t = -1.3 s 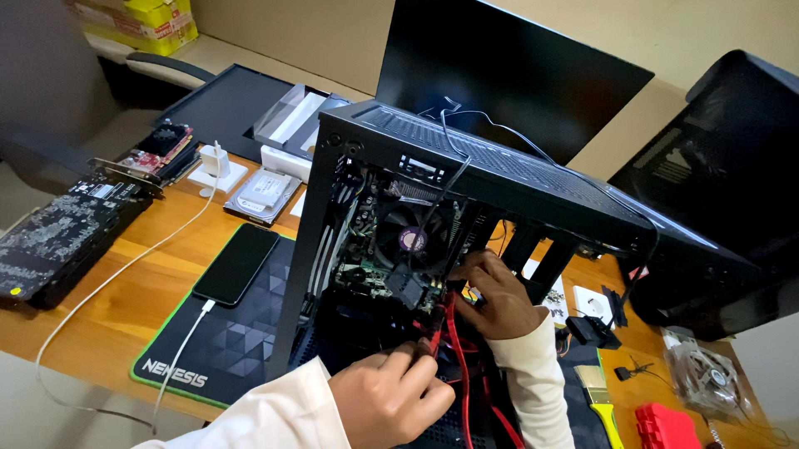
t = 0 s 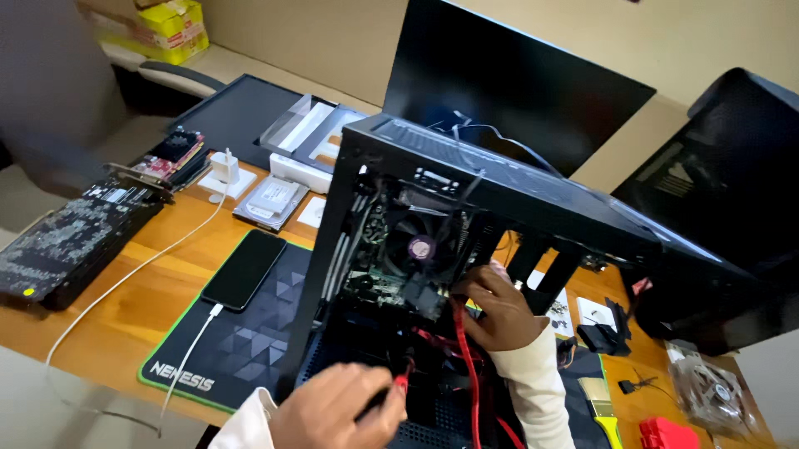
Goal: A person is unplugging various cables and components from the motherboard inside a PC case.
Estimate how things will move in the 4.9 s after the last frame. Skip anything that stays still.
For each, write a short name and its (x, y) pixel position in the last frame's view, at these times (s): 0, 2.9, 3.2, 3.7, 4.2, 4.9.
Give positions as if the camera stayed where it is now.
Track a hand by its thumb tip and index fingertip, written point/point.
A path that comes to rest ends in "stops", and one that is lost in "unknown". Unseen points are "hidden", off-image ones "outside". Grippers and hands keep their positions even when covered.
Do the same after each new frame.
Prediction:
black PC case: (443, 274) (466, 292) (472, 290) (474, 291) (458, 279) (415, 278)
red and black screwdriver: (399, 384) hidden hidden hidden (391, 375) (377, 375)
red SATA cable: (472, 374) (465, 358) (468, 364) (471, 363) (476, 354) outside
right hand: (455, 301)/(452, 294) (467, 308)/(475, 311) (476, 314)/(472, 297) (481, 318)/(470, 305) (492, 320)/(490, 311) (677, 425)/(680, 414)

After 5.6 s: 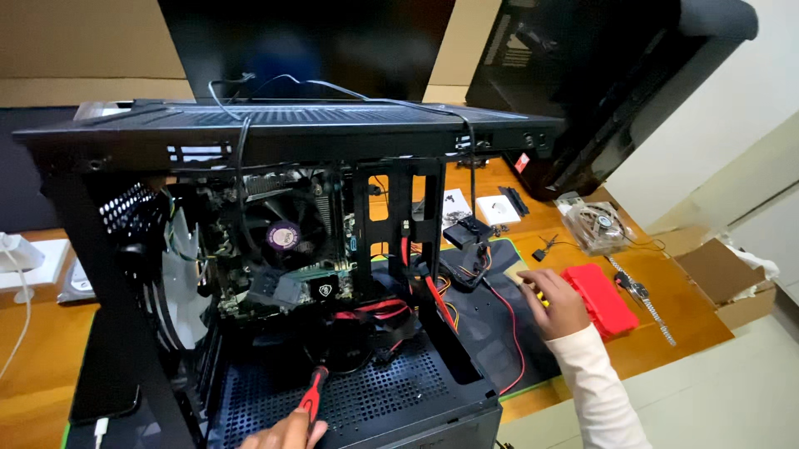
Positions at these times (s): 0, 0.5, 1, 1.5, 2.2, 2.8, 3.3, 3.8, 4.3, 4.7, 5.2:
black PC case: (293, 274) (298, 279) (300, 279) (301, 277) (304, 278) (310, 281) (308, 274) (310, 273) (313, 274) (318, 272) (335, 270)
red SATA cable: (407, 256) (401, 256) (435, 267) (425, 282) (427, 280) (422, 275) (422, 271) (429, 279) (421, 267) (421, 271) hidden
left hand: (320, 429)/(305, 419) (325, 431)/(306, 423) (323, 432)/(306, 420) (326, 434)/(307, 430) (333, 434)/(312, 431) (331, 431)/(309, 424) (329, 431)/(310, 422) (327, 425)/(309, 417) (330, 427)/(312, 419) (332, 422)/(314, 414) (335, 423)/(311, 403)
right hand: (521, 291)/(512, 275) (419, 292)/(420, 283) (436, 292)/(451, 276) (425, 314)/(418, 311) (439, 281)/(449, 285) (430, 291)/(428, 285) (429, 284)/(431, 281) (443, 302)/(442, 298) (428, 274)/(438, 276) (423, 270)/(432, 272) (344, 281)/(358, 277)

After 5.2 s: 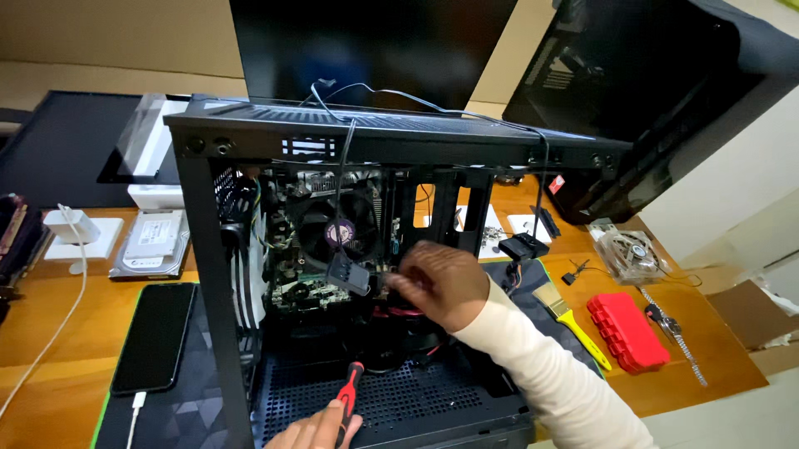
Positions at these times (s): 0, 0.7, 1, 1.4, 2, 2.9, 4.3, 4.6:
right hand: (388, 284)/(401, 282) (385, 276)/(385, 285) (384, 273)/(384, 287) (382, 273)/(380, 283) (383, 273)/(384, 289) (414, 168)/(413, 169) (389, 283)/(399, 178) (386, 261)/(398, 177)

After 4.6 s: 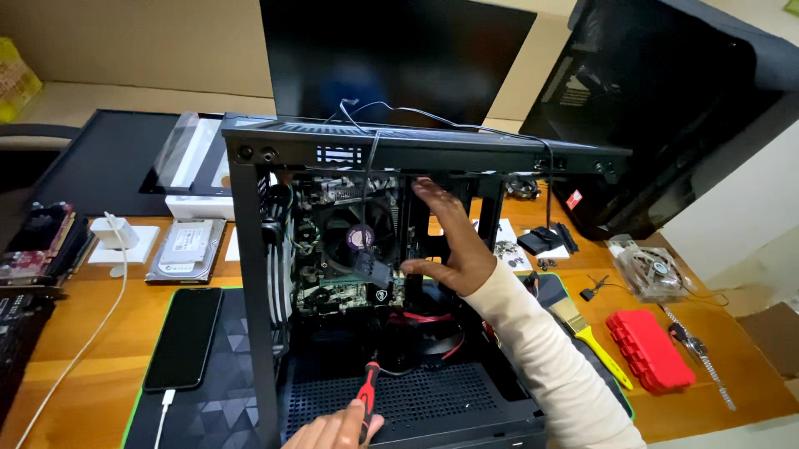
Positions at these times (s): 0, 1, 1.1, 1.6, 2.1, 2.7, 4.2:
black PC case: (393, 281) (419, 284) (419, 287) (415, 285) (399, 288) (397, 289) (384, 292)
red and black screwdriver: (366, 393) (382, 401) (380, 402) (375, 403) (371, 403) (372, 404) (366, 413)
left hand: (383, 428)/(361, 398) (401, 429)/(376, 412) (400, 431)/(375, 414) (395, 437)/(374, 413) (390, 438)/(368, 411) (388, 432)/(367, 417) (378, 441)/(355, 423)
right hand: (402, 269)/(415, 190) (406, 269)/(478, 193) (411, 269)/(502, 195) (412, 265)/(450, 206) (402, 275)/(418, 232) (405, 277)/(429, 219) (403, 281)/(417, 220)

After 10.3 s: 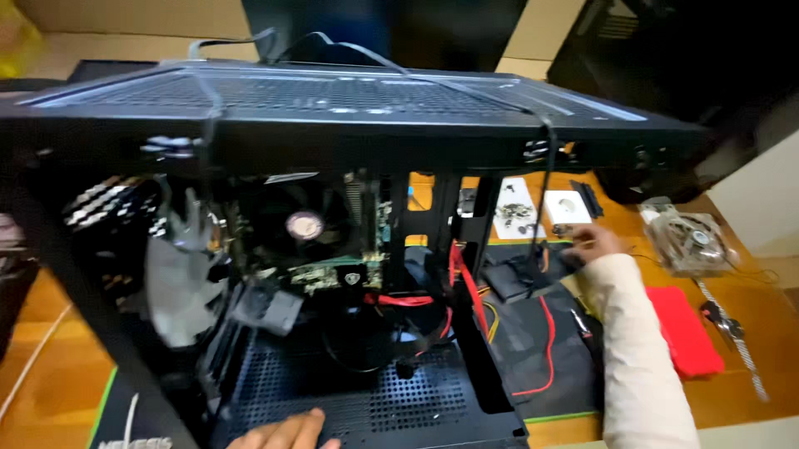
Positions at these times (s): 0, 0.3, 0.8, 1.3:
black PC case: (331, 256) (331, 262) (346, 266) (362, 254)
left hand: (330, 433)/(310, 409) (331, 435)/(317, 408) (330, 437)/(316, 413) (126, 345)/(19, 296)
right hand: (566, 260)/(572, 243) (528, 258)/(531, 245) (474, 192)/(478, 183) (477, 195)/(479, 186)

